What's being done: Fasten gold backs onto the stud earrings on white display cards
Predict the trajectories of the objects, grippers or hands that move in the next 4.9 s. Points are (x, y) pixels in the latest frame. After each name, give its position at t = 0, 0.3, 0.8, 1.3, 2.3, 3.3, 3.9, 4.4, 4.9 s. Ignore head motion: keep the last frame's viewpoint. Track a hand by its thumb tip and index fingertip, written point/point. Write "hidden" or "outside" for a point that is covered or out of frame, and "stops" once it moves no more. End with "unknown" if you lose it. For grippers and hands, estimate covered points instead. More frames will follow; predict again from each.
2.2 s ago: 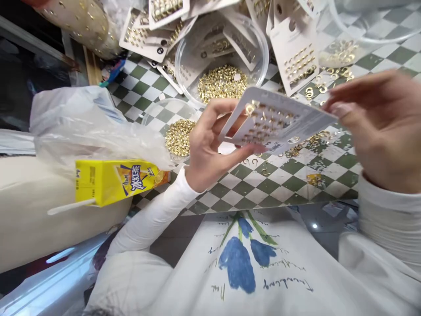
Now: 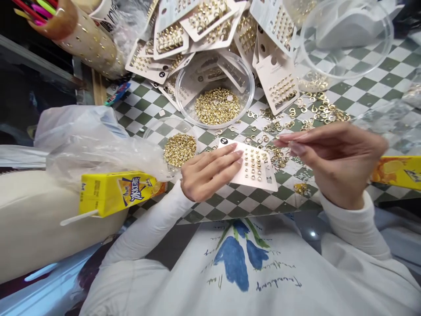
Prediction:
left hand: (234, 173)/(247, 165) (241, 175)/(246, 174) (248, 180)/(252, 188) (241, 176)/(250, 184) (255, 185)/(271, 180) (251, 184)/(275, 188) (253, 179)/(279, 165) (253, 175)/(274, 149) (246, 156)/(265, 149)
right hand: (286, 143)/(297, 138) (278, 144)/(283, 141) (269, 154)/(273, 152) (273, 154)/(278, 151) (275, 170)/(280, 165) (283, 149)/(285, 143) (274, 162)/(293, 153) (268, 161)/(271, 161) (266, 161)/(264, 160)

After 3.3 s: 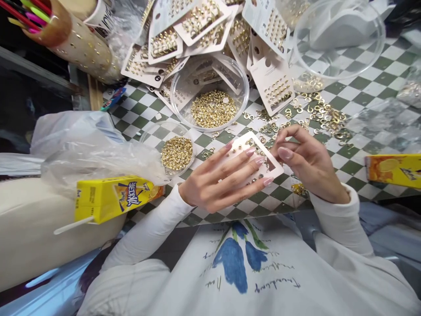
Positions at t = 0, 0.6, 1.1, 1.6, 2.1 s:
white earring display card: (250, 163) (249, 161) (246, 166) (245, 172) (242, 171)
left hand: (248, 186)/(271, 190) (250, 181)/(274, 167) (249, 178)/(268, 151) (241, 159)/(260, 151) (247, 165)/(259, 154)
right hand: (278, 151)/(280, 145) (269, 164)/(288, 155) (263, 163)/(265, 163) (261, 163)/(259, 162) (258, 163)/(254, 162)

